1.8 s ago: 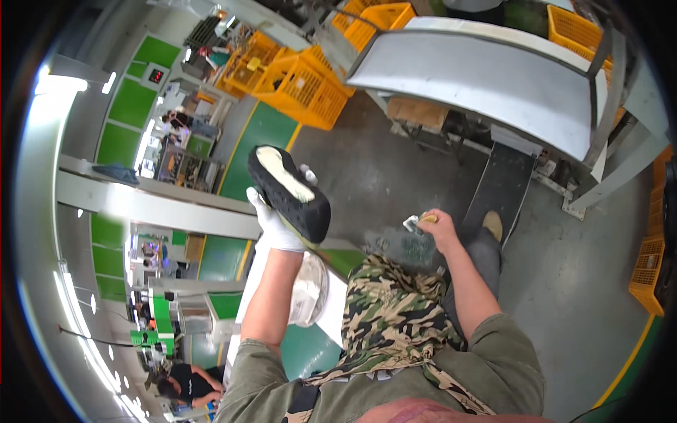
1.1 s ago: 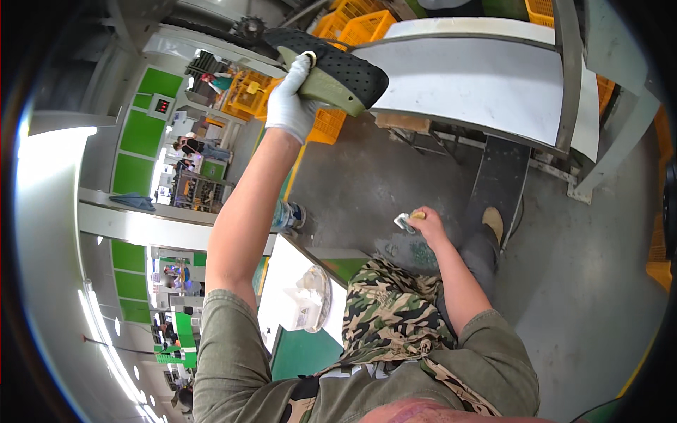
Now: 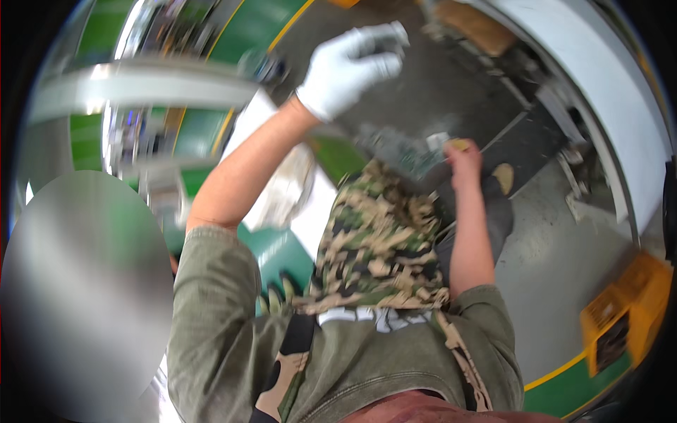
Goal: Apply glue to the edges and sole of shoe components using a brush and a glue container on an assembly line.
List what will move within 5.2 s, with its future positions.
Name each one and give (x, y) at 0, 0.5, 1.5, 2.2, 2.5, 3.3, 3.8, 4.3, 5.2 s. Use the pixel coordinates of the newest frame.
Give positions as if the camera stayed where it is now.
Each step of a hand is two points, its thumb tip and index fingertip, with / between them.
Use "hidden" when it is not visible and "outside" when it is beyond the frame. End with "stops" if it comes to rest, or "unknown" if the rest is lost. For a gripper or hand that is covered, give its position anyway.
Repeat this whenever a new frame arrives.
yellow-handled glue brush: (449, 144) (454, 151) (264, 196) (259, 209) (228, 235) (212, 206) (223, 209) (264, 242) (342, 228)
olive and black shoe: (291, 291) (291, 291) (244, 250) (243, 261) (239, 254) (245, 256) (260, 262) (256, 253) (303, 200)
left hand: (389, 62)/(392, 39) (302, 295)/(290, 295) (252, 255)/(244, 238) (260, 247)/(239, 237) (260, 245)/(236, 233) (261, 269)/(254, 226) (266, 272)/(269, 229) (251, 247)/(261, 214) (291, 192)/(303, 166)
right hand: (446, 146)/(451, 143) (455, 144)/(458, 144) (261, 199)/(266, 189) (255, 214)/(259, 207) (224, 239)/(228, 230) (212, 212)/(216, 204) (225, 216)/(227, 209) (263, 249)/(270, 239) (341, 238)/(355, 227)

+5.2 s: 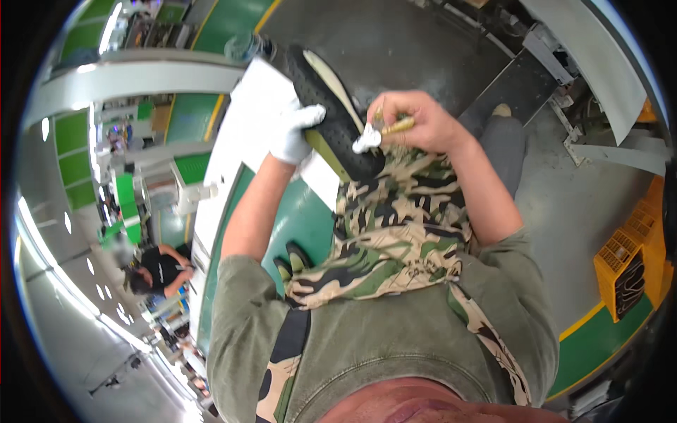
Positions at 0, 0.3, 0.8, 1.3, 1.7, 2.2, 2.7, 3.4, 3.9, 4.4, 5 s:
yellow-handled glue brush: (383, 131) (443, 86) (446, 78) (454, 79) (462, 97) (437, 82) (408, 68) (272, 130) (273, 132) (267, 154) (230, 148)
olive and black shoe: (334, 114) (384, 47) hidden hidden hidden hidden hidden hidden hidden hidden hidden
olive and black shoe: (298, 257) (298, 257) (298, 257) (298, 257) (298, 257) (313, 262) (292, 236) (260, 194) (272, 183) (287, 172) (276, 158)
left hand: (319, 112)/(328, 91) (364, 47)/(372, 30) unknown
right hand: (382, 144)/(397, 128) (438, 96)/(451, 90) (442, 80)/(449, 80) (451, 80)/(456, 78) (461, 91)/(462, 91) (435, 77)/(438, 76) (407, 60)/(411, 61) (271, 136)/(274, 126) (271, 139)/(279, 129) (265, 159)/(270, 148) (225, 155)/(230, 142)

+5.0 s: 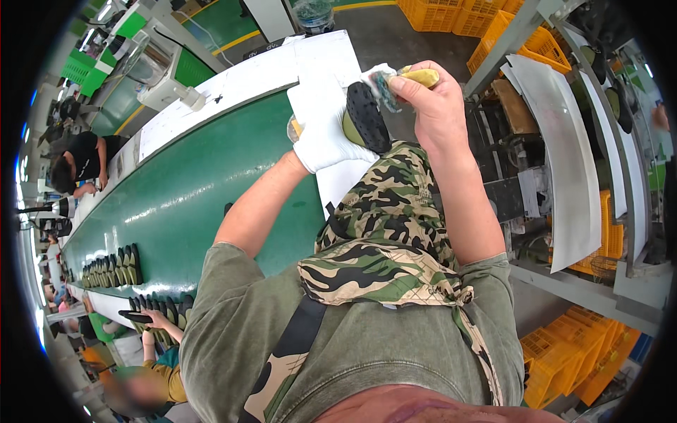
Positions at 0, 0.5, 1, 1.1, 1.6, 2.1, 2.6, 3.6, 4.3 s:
yellow-handled glue brush: (402, 80) (405, 72) (397, 124) (399, 132) (432, 160) (491, 162) (480, 167) (477, 168) (438, 121)
olive and black shoe: (365, 118) (363, 141) (358, 145) (361, 146) (389, 140) (467, 106) (622, 66) hidden hidden
olive and black shoe: (228, 209) (228, 209) (228, 209) (228, 209) (228, 209) (228, 209) (228, 209) (228, 209) (251, 234)
left hand: (380, 150)/(376, 103) (363, 155)/(378, 116) (348, 123)/(368, 112) (349, 120)/(364, 108) (378, 104)/(390, 103) (464, 70)/(463, 69) unknown
right hand: (394, 80)/(403, 77) (403, 72)/(416, 70) (390, 133)/(410, 127) (395, 139)/(409, 131) (429, 164)/(442, 159) (485, 167)/(493, 167) (478, 165)/(482, 168) (479, 166)/(479, 168) (440, 121)/(441, 119)

